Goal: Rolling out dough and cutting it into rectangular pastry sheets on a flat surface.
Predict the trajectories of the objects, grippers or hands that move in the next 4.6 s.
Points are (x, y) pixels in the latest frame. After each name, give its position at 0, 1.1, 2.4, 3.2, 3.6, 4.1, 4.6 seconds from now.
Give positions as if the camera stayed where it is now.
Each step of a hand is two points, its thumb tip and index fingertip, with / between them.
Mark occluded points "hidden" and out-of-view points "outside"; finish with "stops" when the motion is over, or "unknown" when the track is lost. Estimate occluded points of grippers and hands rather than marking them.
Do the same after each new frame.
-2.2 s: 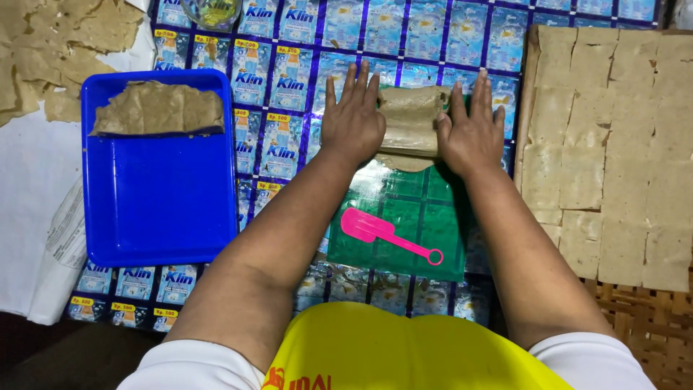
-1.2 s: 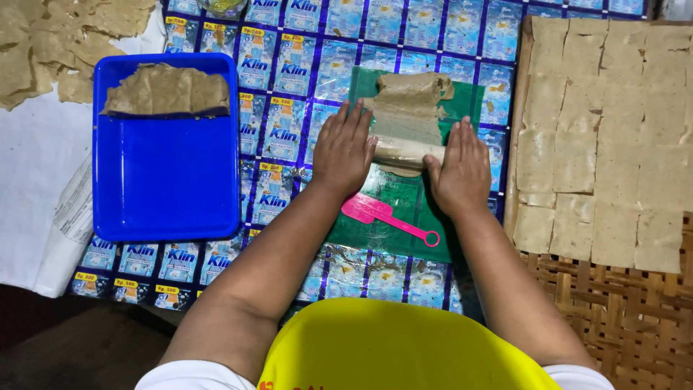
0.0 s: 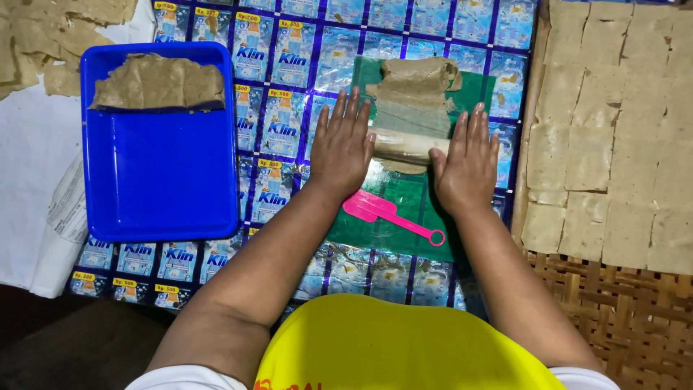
pale rolling pin: (405, 146) (400, 160) (392, 180) (394, 182) (404, 144) (398, 163) (388, 185)
left hand: (373, 135)/(368, 102) (370, 138)/(366, 107) (358, 197)/(354, 162) (362, 199)/(353, 164) (380, 121)/(369, 88) (369, 157)/(364, 123) (353, 211)/(352, 177)
right hand: (431, 150)/(462, 114) (435, 147)/(463, 118) (422, 205)/(453, 171) (419, 215)/(453, 180) (435, 132)/(465, 105) (427, 167)/(457, 131) (421, 221)/(441, 188)

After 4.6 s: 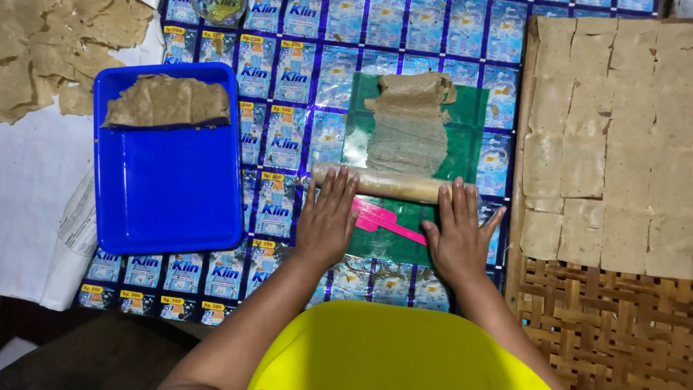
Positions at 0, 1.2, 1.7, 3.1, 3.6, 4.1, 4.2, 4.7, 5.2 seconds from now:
pale rolling pin: (391, 185) (401, 157) (409, 165) (313, 138) stops
pink plastic spatula: (392, 226) (392, 226) (392, 226) (461, 194) (497, 132) (474, 125) (469, 124) (427, 121) (472, 167)
left hand: (357, 211)/(356, 178) (371, 174)/(366, 139) (385, 138)/(379, 113) (322, 176)/(290, 151) (376, 211)/(378, 180) (387, 220)/(387, 192) (387, 219)/(388, 193) (386, 220)/(387, 193) (387, 220)/(391, 196)
right hand: (424, 220)/(442, 187) (432, 181)/(459, 147) (441, 141)/(461, 115) (459, 197)/(457, 193) (493, 131)/(491, 135) (470, 128)/(470, 128) (464, 126)/(464, 128) (424, 125)/(424, 124) (469, 171)/(469, 168)

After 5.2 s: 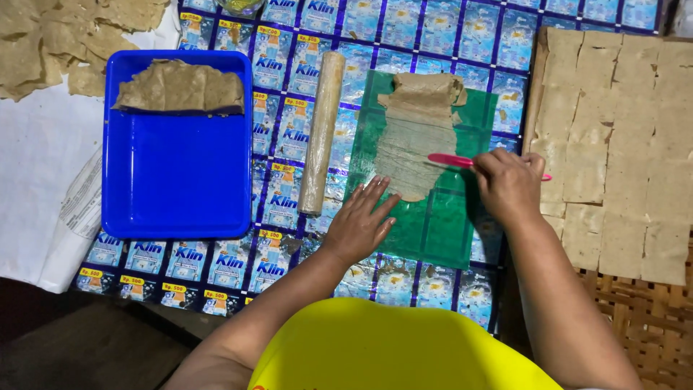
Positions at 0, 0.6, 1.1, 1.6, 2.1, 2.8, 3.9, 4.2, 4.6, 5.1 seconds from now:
pink plastic spatula: (486, 167) (486, 192) (455, 186) (440, 180) (492, 210) (443, 228) (450, 164) (427, 204) (410, 218) (408, 209)
rounded dough scrap: hidden hidden hidden hidden (416, 183) (355, 122) stops
left hand: (395, 218)/(400, 194) (396, 218)/(398, 198) (395, 218)/(397, 197) (402, 214)/(397, 192) (421, 183)/(414, 181) (390, 189)/(391, 159) (396, 197)/(400, 175) (396, 198)/(395, 173) stops
right hand: (476, 171)/(477, 169) (477, 194)/(477, 194) (448, 189)/(446, 191) (431, 181)/(433, 179) (490, 208)/(489, 207) (440, 220)/(450, 222) (449, 156)/(457, 156) (426, 196)/(434, 197) (407, 209)/(416, 209) (406, 200)/(415, 200)

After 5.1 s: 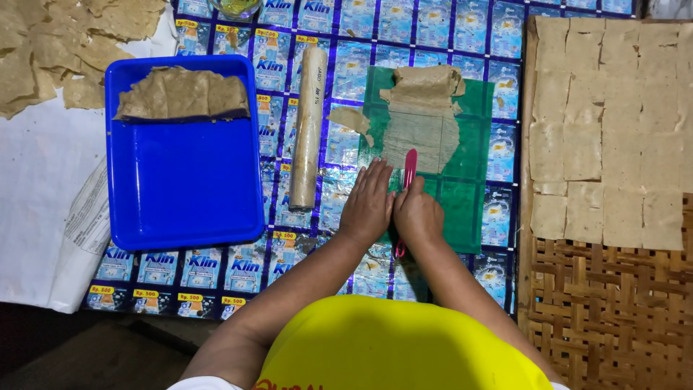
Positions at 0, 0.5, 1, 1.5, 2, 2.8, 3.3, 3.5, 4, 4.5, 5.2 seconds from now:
pink plastic spatula: (406, 200) (410, 172) (466, 157) (478, 181) (491, 108) (452, 135) (437, 138) (458, 111) (473, 140) (454, 152) (465, 169)
thin rectangular dough sheet: (423, 143) (423, 143) (423, 143) (423, 143) (423, 143) (423, 143) (423, 143) (423, 143) (423, 143) (427, 141) (408, 152)
narrow dough scrap: hidden (448, 137) (448, 137) (446, 140) (461, 56) stops
left hand: (393, 191)/(391, 166) (391, 192)/(391, 164) (392, 189)/(389, 163) (390, 188)/(388, 163) (388, 187)/(386, 164) (385, 186)/(384, 165) (392, 188)/(366, 153) (392, 185)/(371, 151) (384, 183)/(371, 153) (393, 128)/(402, 131) (362, 138)/(393, 141)
right hand: (403, 192)/(413, 192) (409, 161)/(417, 161) (460, 163)/(464, 156) (476, 178)/(462, 162) (490, 102)/(480, 99) (444, 143)/(452, 141) (435, 142)/(437, 129) (458, 113)/(460, 107) (472, 129)/(474, 136) (456, 145)/(457, 151) (472, 181)/(473, 155)

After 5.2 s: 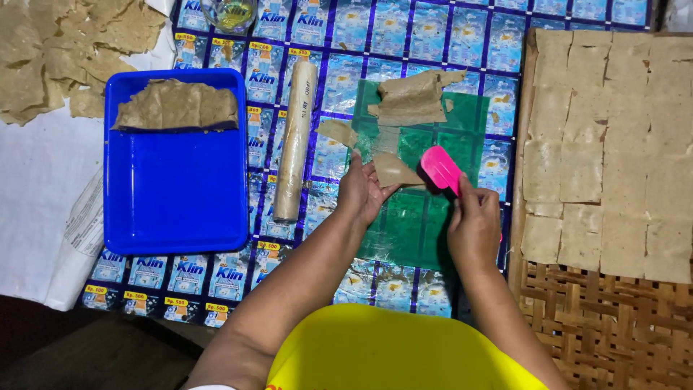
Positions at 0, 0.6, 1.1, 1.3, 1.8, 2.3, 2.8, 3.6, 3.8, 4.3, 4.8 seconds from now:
pink plastic spatula: (458, 190) (476, 180) (476, 180) (476, 180) (476, 180) (476, 180) (476, 180) (476, 180) (479, 178) (435, 215) (431, 143)
thin rectangular dough sheet: (396, 171) (413, 213) (508, 242) (570, 254) outside outside outside outside outside hidden hidden
thin dough strip: (387, 141) (387, 141) (387, 141) (387, 141) (387, 141) (387, 141) (387, 141) (387, 141) (387, 141) (387, 141) (419, 126)
left hand: (350, 155)/(383, 159) (373, 164)/(405, 186) (468, 192)/(486, 214) (510, 219)/(509, 231) (504, 248)/(514, 237) (509, 254)/(516, 243) (507, 253)/(514, 242) (499, 245)/(510, 237) (489, 244)/(502, 234) (363, 215)/(370, 199) (373, 158)/(381, 139)
right hand: (459, 205)/(461, 178) (456, 198)/(426, 201) (558, 243)/(541, 243) (613, 260)/(596, 256) outside outside outside outside (503, 219)/(502, 200) (443, 230)/(431, 216) (435, 149)/(426, 140)

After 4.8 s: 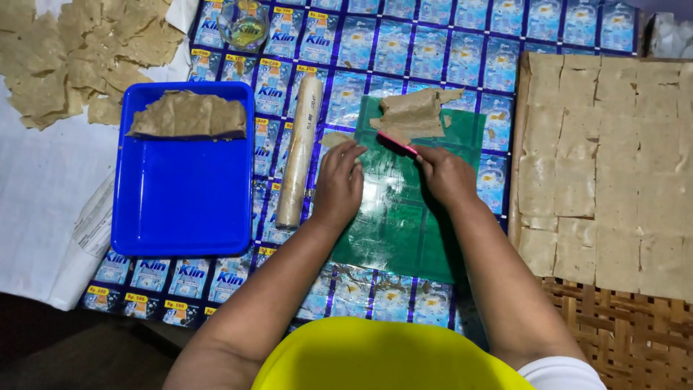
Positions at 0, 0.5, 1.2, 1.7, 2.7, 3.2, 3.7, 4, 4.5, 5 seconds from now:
pale rolling pin: (300, 152) (300, 152) (300, 152) (285, 157) (401, 143) (405, 145) (406, 148) (402, 156) (402, 161) (407, 140)
pink plastic spatula: (418, 155) (466, 170) (441, 221) (412, 245) stops
thick piece of tan dough: (412, 116) (412, 114) (411, 146) (406, 142) (406, 142) (410, 136) (408, 136) (407, 135) (404, 138) (405, 131)
thin dough strip: (410, 140) (443, 120) (466, 137) (466, 137) hidden hidden hidden hidden hidden hidden
left hand: (358, 167)/(366, 149) (400, 110)/(403, 94) (408, 161)/(413, 159) (333, 149)/(320, 113) (397, 160)/(402, 129) (386, 121)/(373, 120) (378, 120)/(370, 115) (375, 139)/(370, 116) (372, 136)/(368, 110) (370, 106)/(372, 65)
right hand: (420, 160)/(412, 151) (473, 175)/(468, 165) (448, 239)/(441, 217) (415, 260)/(403, 241) (441, 124)/(454, 138) (446, 122)/(453, 137) (444, 131)/(453, 122) (429, 151)/(452, 125) (435, 142)/(448, 110) (436, 101)/(466, 68)

